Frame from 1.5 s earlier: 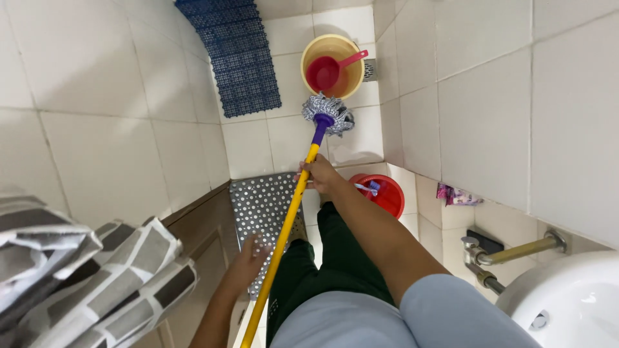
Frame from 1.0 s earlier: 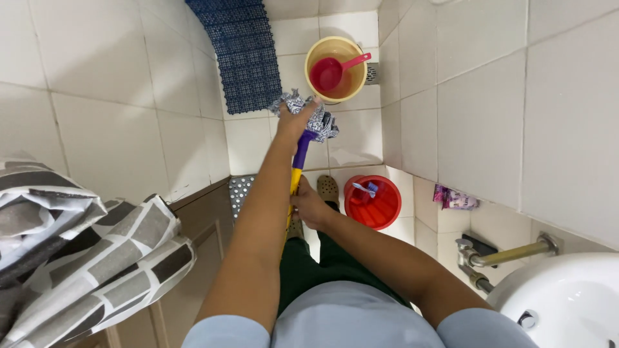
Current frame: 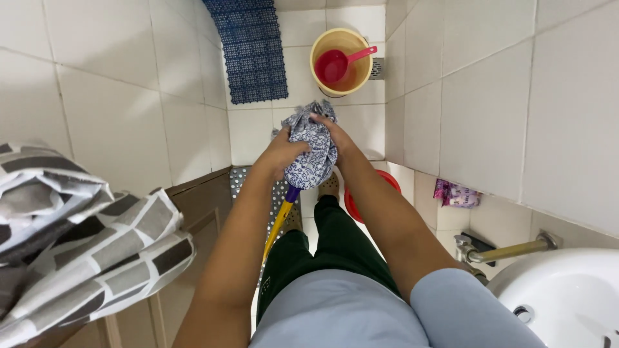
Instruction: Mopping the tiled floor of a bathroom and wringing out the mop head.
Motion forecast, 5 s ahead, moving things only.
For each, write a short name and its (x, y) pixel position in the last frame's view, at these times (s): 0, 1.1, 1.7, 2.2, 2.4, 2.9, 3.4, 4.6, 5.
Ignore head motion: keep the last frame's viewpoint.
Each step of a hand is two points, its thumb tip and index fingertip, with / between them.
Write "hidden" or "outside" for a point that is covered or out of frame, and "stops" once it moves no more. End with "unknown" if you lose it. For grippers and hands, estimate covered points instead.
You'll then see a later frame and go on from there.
left hand: (308, 149)/(298, 129) (329, 162)/(314, 128) (332, 165)/(317, 135) (329, 169)/(304, 118) (331, 163)/(308, 125) (329, 167)/(304, 122) (323, 161)/(299, 126) (333, 163)/(301, 123) (331, 163)/(312, 140)
right hand: (316, 112)/(301, 119) (329, 125)/(324, 121) (296, 132)/(301, 125) (304, 122)/(310, 121) (303, 122)/(308, 121) (299, 132)/(301, 114) (297, 124)/(299, 93) (292, 130)/(293, 112) (295, 124)/(305, 128)

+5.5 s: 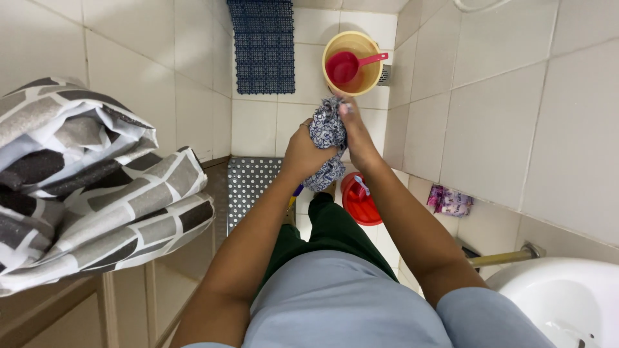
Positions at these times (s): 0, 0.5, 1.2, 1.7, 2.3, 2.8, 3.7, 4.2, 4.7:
mop with yellow handle and blue-white cloth head: (327, 145) (324, 133) (315, 143) (320, 129) (316, 131) (311, 127) (309, 123) (307, 123) (305, 116)
left hand: (338, 149)/(318, 121) (337, 137)/(314, 120) (320, 122)/(299, 114) (327, 118)/(298, 108) (324, 156)/(294, 113) (325, 167)/(302, 131) (324, 155)/(308, 133) (325, 142)/(307, 123) (322, 133)/(304, 118)
right hand: (340, 108)/(334, 95) (348, 126)/(324, 127) (302, 168)/(306, 148) (300, 157)/(303, 144) (305, 154)/(306, 138) (294, 142)/(301, 129) (303, 129)/(303, 121) (320, 119)/(319, 113) (332, 103)/(322, 102)

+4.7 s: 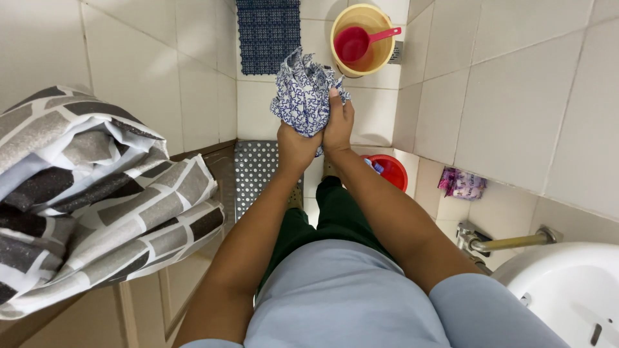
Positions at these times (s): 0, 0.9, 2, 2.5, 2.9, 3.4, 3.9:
mop with yellow handle and blue-white cloth head: (306, 106) (319, 132) (312, 136) (312, 143) (312, 139) (319, 138) (302, 144)
left hand: (324, 124)/(305, 109) (305, 106)/(302, 102) (306, 94)/(296, 92) (299, 91)/(300, 96) (294, 99)/(289, 93) (304, 189)/(298, 169) (293, 176)/(286, 164)
right hand: (334, 91)/(323, 91) (330, 80)/(323, 90) (314, 85)/(304, 95) (312, 89)/(312, 109) (324, 85)/(316, 100) (360, 97)/(341, 96) (348, 176)/(351, 173)

